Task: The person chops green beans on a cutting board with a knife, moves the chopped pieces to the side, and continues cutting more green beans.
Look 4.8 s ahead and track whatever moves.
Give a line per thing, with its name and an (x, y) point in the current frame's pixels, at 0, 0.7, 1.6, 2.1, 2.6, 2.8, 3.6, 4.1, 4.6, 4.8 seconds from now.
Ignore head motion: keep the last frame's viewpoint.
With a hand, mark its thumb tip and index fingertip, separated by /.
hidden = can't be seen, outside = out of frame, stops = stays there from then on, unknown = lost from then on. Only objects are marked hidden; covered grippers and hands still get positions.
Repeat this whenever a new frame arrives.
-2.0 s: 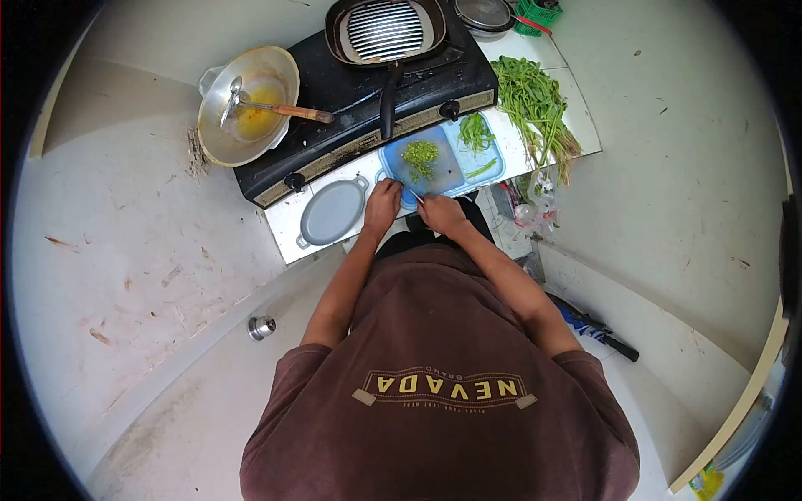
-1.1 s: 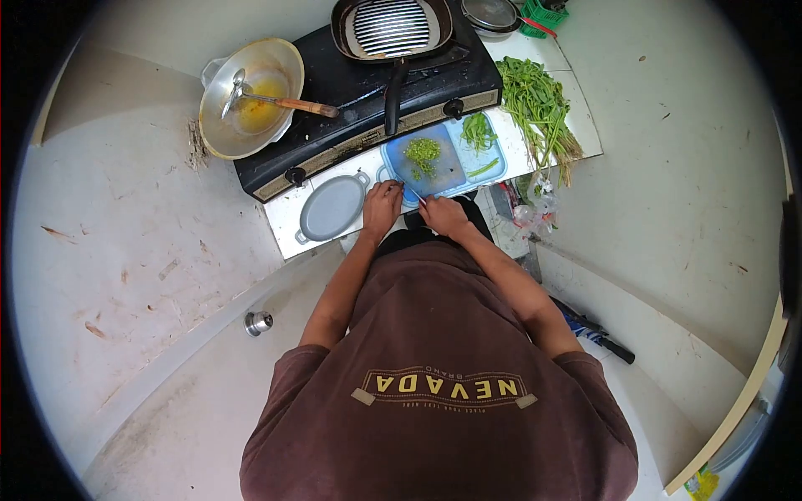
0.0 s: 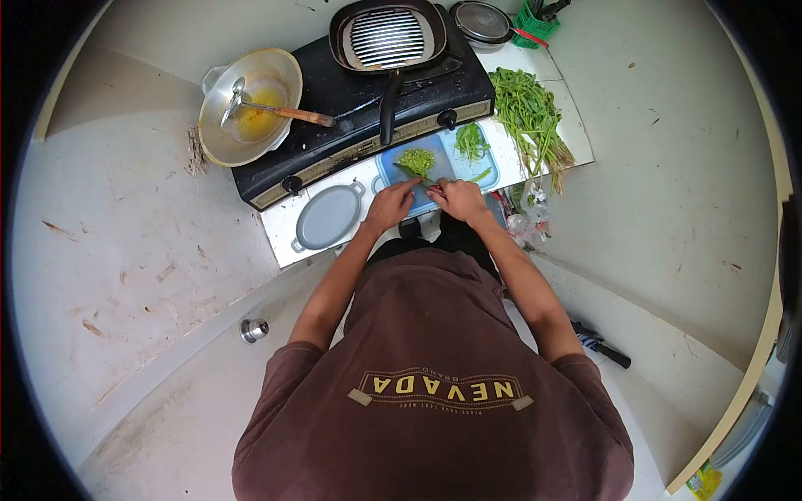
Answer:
kitchen knife: (424, 180) (479, 202) (524, 218) (507, 194) (445, 196) (435, 188) (438, 175) (451, 192) (447, 197) (444, 196)
green bean stalk: (480, 175) (480, 175) (482, 175) (463, 162) (380, 190) (377, 203) (406, 187) (414, 186) stops
left hand: (412, 194)/(419, 175) (435, 180)/(438, 168) (478, 182)/(481, 175) (463, 163)/(465, 157) (381, 199)/(383, 194) (376, 208)/(378, 201) (400, 194)/(405, 184) (414, 192)/(413, 183) stops
right hand: (429, 193)/(443, 189) (481, 218)/(488, 228) (524, 231)/(527, 241) (515, 211)/(516, 214) (462, 198)/(462, 193) (452, 188)/(451, 182) (455, 181)/(457, 175) (466, 203)/(469, 200) (455, 207)/(460, 204) (455, 211)/(462, 206)

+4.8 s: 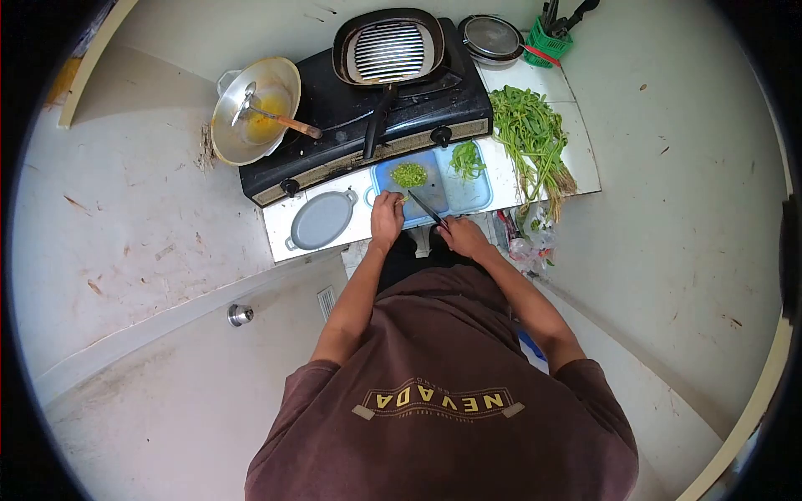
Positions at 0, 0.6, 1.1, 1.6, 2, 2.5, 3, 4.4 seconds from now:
kitchen knife: (431, 213) (422, 210) (419, 209) (417, 208) (415, 206) (420, 212) stops
right hand: (440, 229)/(448, 225) (427, 221)/(437, 218) (424, 217)/(434, 215) (424, 217)/(433, 215) (421, 215)/(430, 213) (423, 222)/(435, 220) (421, 221)/(432, 219) (418, 220)/(428, 219)

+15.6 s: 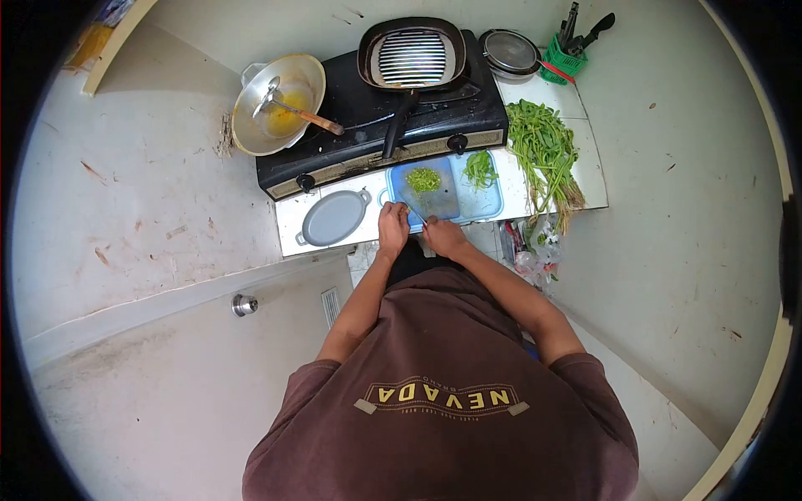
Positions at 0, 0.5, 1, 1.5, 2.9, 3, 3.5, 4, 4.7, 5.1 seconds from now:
kitchen knife: (420, 217) (427, 206) (440, 205) (424, 211) stops
right hand: (424, 227)/(433, 228) (430, 216)/(440, 215) (444, 215)/(455, 213) (426, 221)/(437, 221) (424, 220)/(435, 220) (423, 220)/(434, 220) (421, 219)/(432, 220) (425, 220)/(436, 221) (421, 219)/(431, 221) (418, 218)/(430, 220)

